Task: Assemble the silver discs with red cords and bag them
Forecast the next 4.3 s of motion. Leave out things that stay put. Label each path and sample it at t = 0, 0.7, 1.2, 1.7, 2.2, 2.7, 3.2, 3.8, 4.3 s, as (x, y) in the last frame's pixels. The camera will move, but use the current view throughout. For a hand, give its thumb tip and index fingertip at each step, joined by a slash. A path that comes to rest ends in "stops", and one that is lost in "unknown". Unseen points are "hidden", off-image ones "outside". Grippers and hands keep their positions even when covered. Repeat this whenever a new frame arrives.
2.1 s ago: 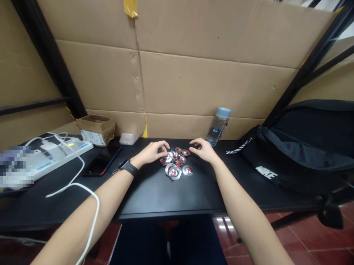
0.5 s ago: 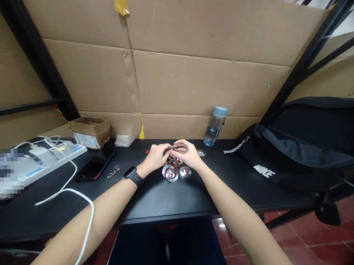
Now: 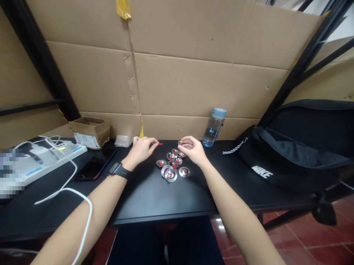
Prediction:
silver metal disc: (182, 143) (200, 151) (200, 152) (200, 152) (200, 152) hidden hidden hidden hidden
silver metal disc: (161, 163) (161, 163) (162, 163) (158, 148) (176, 151) (198, 147) (199, 151) stops
red cord loop: (160, 144) (150, 151) hidden hidden hidden hidden hidden hidden hidden
red cord loop: hidden (161, 164) (161, 164) (161, 153) (172, 150) (151, 151) (151, 151) hidden hidden
left hand: (158, 144)/(158, 146) (145, 149)/(146, 152) (161, 161)/(164, 161) (159, 150)/(161, 151) (172, 151)/(171, 149) (151, 149)/(152, 148) (145, 157)/(147, 154) (158, 157)/(160, 156) (171, 177)/(174, 178)
right hand: (179, 147)/(182, 142) (197, 154)/(198, 149) (198, 156)/(198, 150) (188, 148)/(187, 144) (170, 157)/(169, 145) (195, 150)/(197, 143) (198, 156)/(197, 149) (199, 156)/(198, 149) (198, 152)/(197, 146)

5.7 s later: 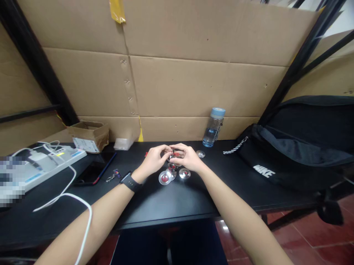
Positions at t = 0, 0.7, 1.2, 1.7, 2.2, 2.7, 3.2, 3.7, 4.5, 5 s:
silver metal disc: (176, 153) (200, 150) (199, 153) (199, 154) (199, 154) hidden hidden hidden hidden hidden
silver metal disc: (165, 177) (165, 177) (165, 177) (164, 176) (173, 154) (193, 143) (199, 150) (199, 153) stops
red cord loop: (171, 155) (150, 154) hidden hidden hidden hidden hidden hidden hidden hidden
red cord loop: (165, 178) (165, 178) (165, 178) (159, 168) (154, 159) (150, 151) (151, 155) hidden hidden hidden
left hand: (171, 153)/(172, 154) (148, 153)/(147, 154) (161, 166)/(161, 163) (166, 178)/(166, 179) (170, 156)/(170, 156) (152, 149)/(151, 149) (149, 155)/(150, 153) (154, 153)/(155, 153) (164, 158)/(163, 159) (172, 158)/(171, 159)
right hand: (171, 162)/(169, 147) (198, 153)/(199, 148) (199, 157)/(198, 150) (197, 151)/(199, 146) (169, 162)/(169, 148) (188, 148)/(190, 140) (197, 154)/(196, 147) (199, 157)/(197, 151) (172, 161)/(172, 160) (173, 154)/(174, 154)

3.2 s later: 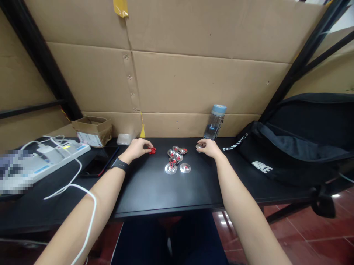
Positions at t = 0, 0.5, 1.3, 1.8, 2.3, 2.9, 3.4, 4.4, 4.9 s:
silver metal disc: hidden hidden (172, 155) (173, 149) (175, 150) (194, 139) (200, 148) stops
silver metal disc: (171, 169) (171, 169) (171, 169) (171, 169) (171, 169) (171, 169) (171, 169) (173, 169) (171, 159)
red cord loop: hidden hidden hidden hidden (171, 151) (155, 142) (153, 149) hidden hidden
left hand: (151, 150)/(152, 148) (156, 148)/(157, 148) (165, 153)/(165, 154) (173, 153)/(172, 154) (171, 151)/(171, 152) (153, 143)/(153, 143) (153, 148)/(153, 147) (176, 170)/(176, 171) (172, 161)/(172, 160)
right hand: (197, 150)/(197, 143) (199, 153)/(198, 147) (173, 155)/(173, 155) (175, 149)/(175, 149) (170, 158)/(168, 147) (189, 142)/(192, 138) (198, 152)/(197, 144) (200, 153)/(199, 146) (199, 151)/(199, 148)

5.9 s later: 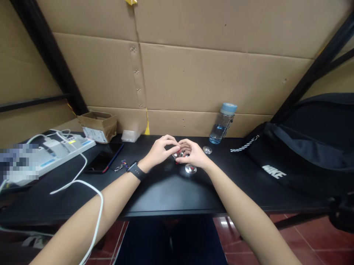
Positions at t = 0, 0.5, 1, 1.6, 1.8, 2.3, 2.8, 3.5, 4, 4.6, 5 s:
silver metal disc: (180, 151) (183, 148) (188, 147) (209, 144) (206, 148) (207, 149) (207, 149) (209, 150) (209, 150) hidden hidden
silver metal disc: hidden hidden hidden (179, 159) (179, 159) (179, 159) (178, 162) (183, 150) (180, 146) (209, 141) (207, 147)
red cord loop: hidden (179, 148) (177, 146) (157, 147) (158, 148) hidden hidden hidden hidden hidden hidden
red cord loop: hidden hidden hidden hidden hidden hidden hidden (178, 151) (177, 145) (161, 150) (160, 151)
left hand: (179, 147)/(180, 147) (178, 149)/(178, 150) (175, 144)/(176, 145) (154, 146)/(154, 148) (155, 147)/(153, 150) (173, 155)/(175, 156) (181, 161)/(178, 164) (176, 149)/(177, 149) (175, 143)/(178, 142) (161, 148)/(161, 149) (161, 152)/(161, 149)
right hand: (177, 161)/(177, 146) (179, 156)/(177, 142) (182, 154)/(181, 142) (207, 149)/(206, 141) (206, 151)/(205, 145) (206, 152)/(205, 147) (202, 148)/(201, 143) (179, 159)/(178, 143) (176, 153)/(175, 140) (206, 147)/(207, 135) (206, 150)/(206, 145)

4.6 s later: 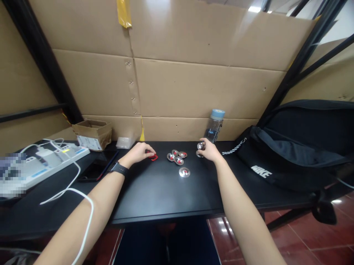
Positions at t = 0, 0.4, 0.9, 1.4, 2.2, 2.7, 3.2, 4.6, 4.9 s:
silver metal disc: (201, 146) (200, 152) (199, 153) (200, 152) hidden hidden hidden hidden hidden
silver metal disc: (184, 172) (184, 172) (184, 172) (183, 171) (178, 157) (177, 154) (200, 150) stops
red cord loop: hidden hidden hidden hidden (175, 154) (170, 156) (154, 161) hidden hidden
left hand: (155, 154)/(155, 155) (156, 157)/(156, 155) (155, 157)/(160, 153) (160, 155)/(163, 151) (173, 156)/(173, 158) (167, 155)/(167, 156) (151, 160)/(150, 161) (172, 153)/(173, 153) (171, 152)/(172, 153)
right hand: (198, 151)/(199, 140) (199, 154)/(199, 150) (198, 155)/(197, 149) (186, 173)/(185, 172) (173, 159)/(174, 154) (174, 161)/(174, 150) (198, 153)/(199, 149) (174, 151)/(175, 153) (170, 154)/(172, 148)

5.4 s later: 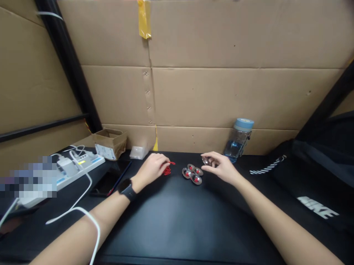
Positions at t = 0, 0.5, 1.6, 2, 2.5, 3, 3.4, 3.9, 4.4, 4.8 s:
silver metal disc: (208, 160) (221, 168) (222, 169) (222, 170) (222, 170) (222, 170) hidden hidden hidden hidden
silver metal disc: (197, 172) (197, 172) (196, 169) (184, 179) (186, 183) (216, 162) (224, 168) (222, 171) (222, 171) hidden
silver metal disc: (191, 168) (191, 168) (191, 168) (191, 168) (191, 168) (191, 168) (191, 168) (191, 168) (191, 168) (198, 164)
red cord loop: (171, 163) (166, 170) hidden hidden hidden hidden hidden hidden hidden hidden
red cord loop: hidden (197, 173) (196, 172) (189, 185) (189, 184) (166, 170) hidden hidden hidden hidden
left hand: (169, 165)/(169, 165) (164, 170)/(164, 170) (171, 169)/(174, 170) (184, 182)/(185, 180) (182, 183)/(187, 182) (165, 171)/(163, 173) stops
right hand: (202, 169)/(201, 159) (220, 175)/(213, 163) (201, 166)/(198, 167) (189, 177)/(186, 182) (190, 178)/(187, 181) (218, 157)/(218, 160) (224, 163)/(224, 164) (224, 166)/(224, 166) (196, 173)/(194, 172) (203, 163)/(201, 166)

